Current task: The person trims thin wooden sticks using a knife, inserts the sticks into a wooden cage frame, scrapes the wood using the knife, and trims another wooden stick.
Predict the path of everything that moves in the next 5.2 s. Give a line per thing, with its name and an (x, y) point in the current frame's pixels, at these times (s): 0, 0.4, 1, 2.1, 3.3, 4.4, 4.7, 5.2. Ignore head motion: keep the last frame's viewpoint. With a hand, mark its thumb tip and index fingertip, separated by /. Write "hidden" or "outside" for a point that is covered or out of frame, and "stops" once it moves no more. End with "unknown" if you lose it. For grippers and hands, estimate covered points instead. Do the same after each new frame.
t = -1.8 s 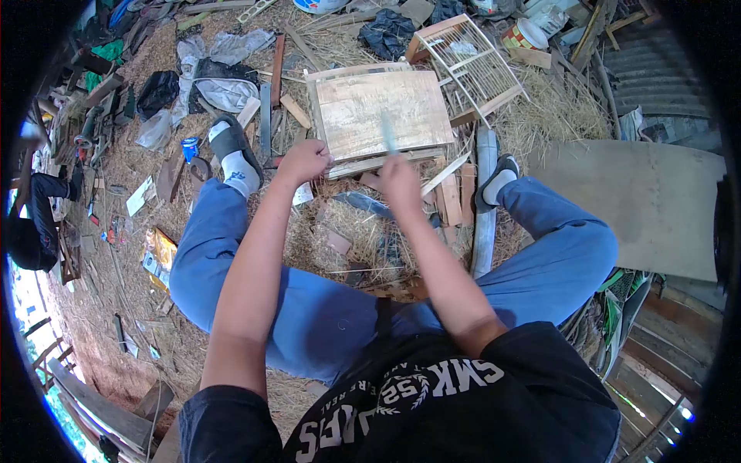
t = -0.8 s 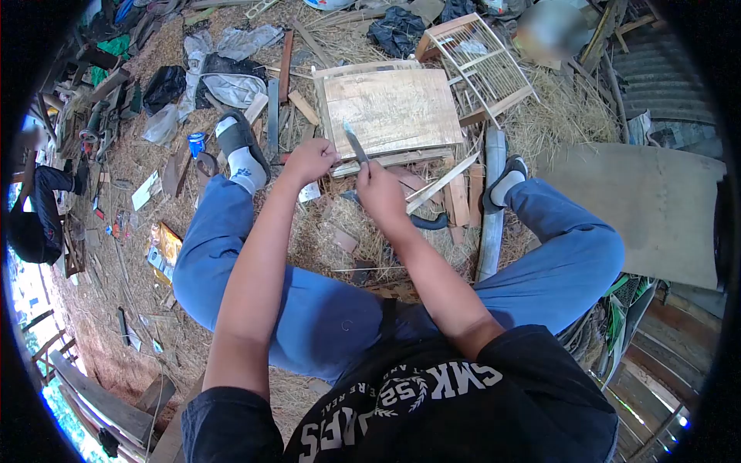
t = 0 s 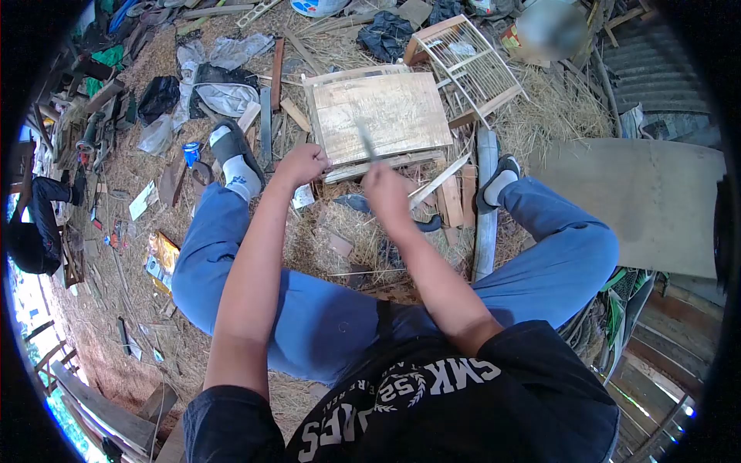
knife with black handle: (368, 146) (336, 162) (343, 160) (376, 147) (354, 157) (347, 162) stops
right hand: (373, 165)/(375, 173) (341, 177)/(344, 187) (352, 173)/(363, 183) (386, 160)/(391, 174) (362, 170)/(372, 185) (355, 173)/(364, 188) stops

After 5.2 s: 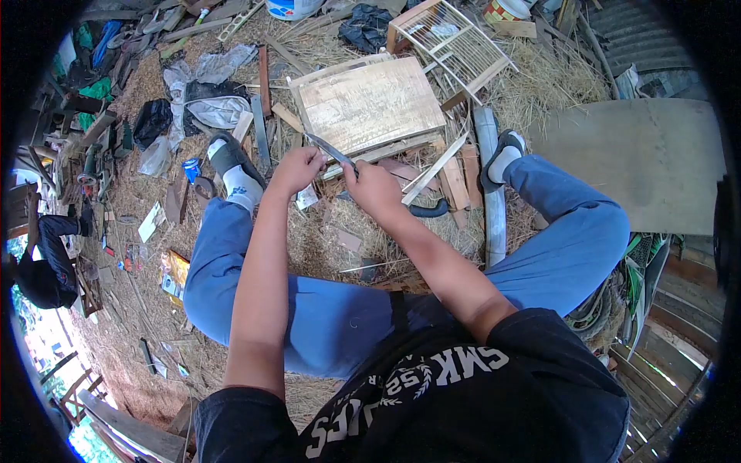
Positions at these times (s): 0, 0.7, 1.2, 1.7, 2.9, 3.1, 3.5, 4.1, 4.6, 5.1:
knife with black handle: (337, 155) (338, 155) (371, 139) (343, 153) (373, 146) (382, 139) (403, 128) (371, 147) (387, 138) (394, 135)
right hand: (346, 165)/(359, 177) (346, 167)/(360, 178) (381, 152)/(389, 165) (352, 165)/(364, 176) (385, 157)/(394, 169) (398, 147)/(403, 161) (408, 142)/(412, 157) (381, 158)/(392, 172) (396, 151)/(403, 163) (400, 148)/(406, 160)

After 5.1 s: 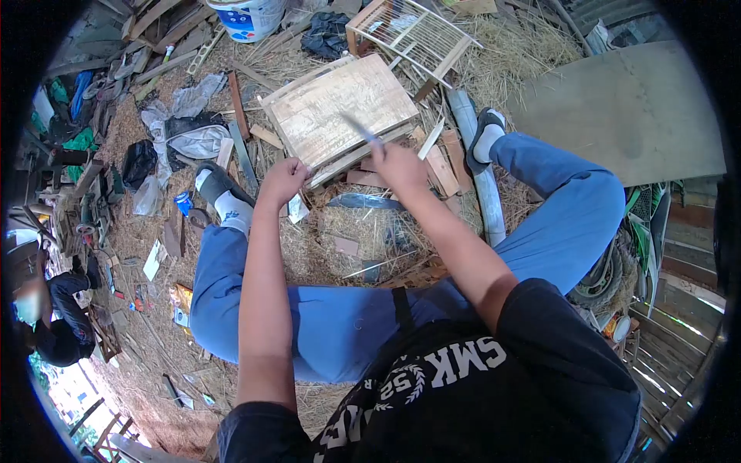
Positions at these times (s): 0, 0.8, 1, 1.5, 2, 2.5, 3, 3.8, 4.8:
knife with black handle: (367, 134) (356, 146) (360, 136) (357, 141) (368, 128) (362, 133) (363, 138) (355, 154) (357, 149)
right hand: (374, 145)/(384, 156) (373, 149)/(386, 161) (368, 144)/(379, 157) (362, 155)/(376, 167) (376, 139)/(386, 154) (376, 140)/(387, 153) (379, 143)/(389, 158) (371, 157)/(382, 169) (367, 157)/(383, 170)

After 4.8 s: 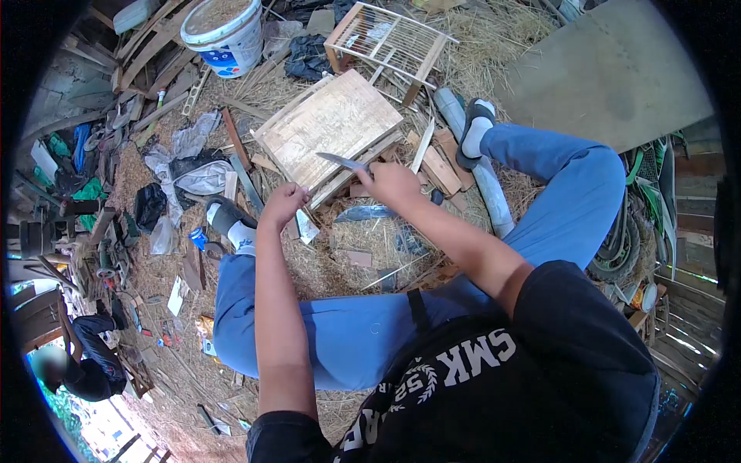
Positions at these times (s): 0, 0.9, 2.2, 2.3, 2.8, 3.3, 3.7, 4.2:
knife with black handle: (350, 163) (365, 140) (354, 147) (353, 147) (369, 136) (337, 169) stops
right hand: (360, 170)/(378, 180) (367, 153)/(380, 166) (362, 154)/(377, 169) (359, 159)/(374, 171) (379, 146)/(393, 159) (348, 174)/(367, 185) (343, 180)/(363, 185) (342, 174)/(361, 183)

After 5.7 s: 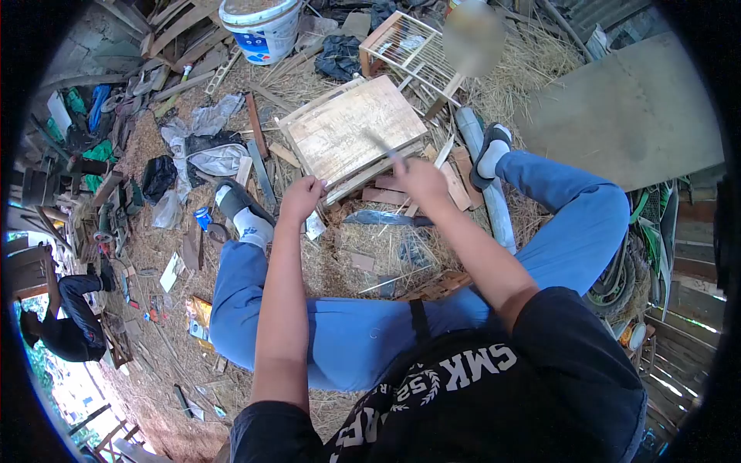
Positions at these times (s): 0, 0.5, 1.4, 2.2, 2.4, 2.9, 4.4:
knife with black handle: (386, 148) (422, 105) outside outside outside outside (488, 28)
thin wooden stick: hidden (346, 140) (373, 33) (438, 51) (468, 44) (528, 62) (524, 85)
left hand: (324, 181)/(318, 191) (317, 156)/(309, 159) (354, 54)/(352, 57) (420, 86)/(416, 87) (472, 77)/(469, 75) (528, 115)/(532, 121) (528, 130)/(533, 128)
right hand: (395, 158)/(406, 176) (433, 110)/(447, 123) outside outside/(477, 2) (477, 5)/(485, 23) (543, 20)/(528, 26) (528, 77)/(516, 65)

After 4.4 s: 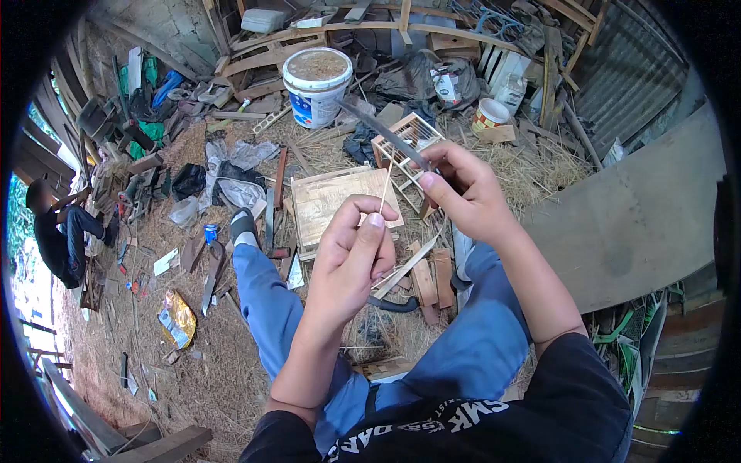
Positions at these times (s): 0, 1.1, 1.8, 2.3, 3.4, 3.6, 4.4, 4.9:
knife with black handle: (396, 141) (373, 211) (383, 204) (380, 197) (384, 184) (394, 164) (379, 201) (379, 198)
left hand: (379, 213)/(395, 214) (376, 214)/(380, 203) (384, 216)/(393, 210) (378, 209)/(388, 215) (383, 203)/(389, 209) (384, 208)/(390, 211) stops
right hand: (420, 179)/(420, 170) (400, 219)/(422, 207) (406, 217)/(427, 204) (408, 206)/(427, 196) (407, 205)/(420, 197) (415, 180)/(431, 176) (405, 210)/(423, 202) (409, 204)/(425, 199)

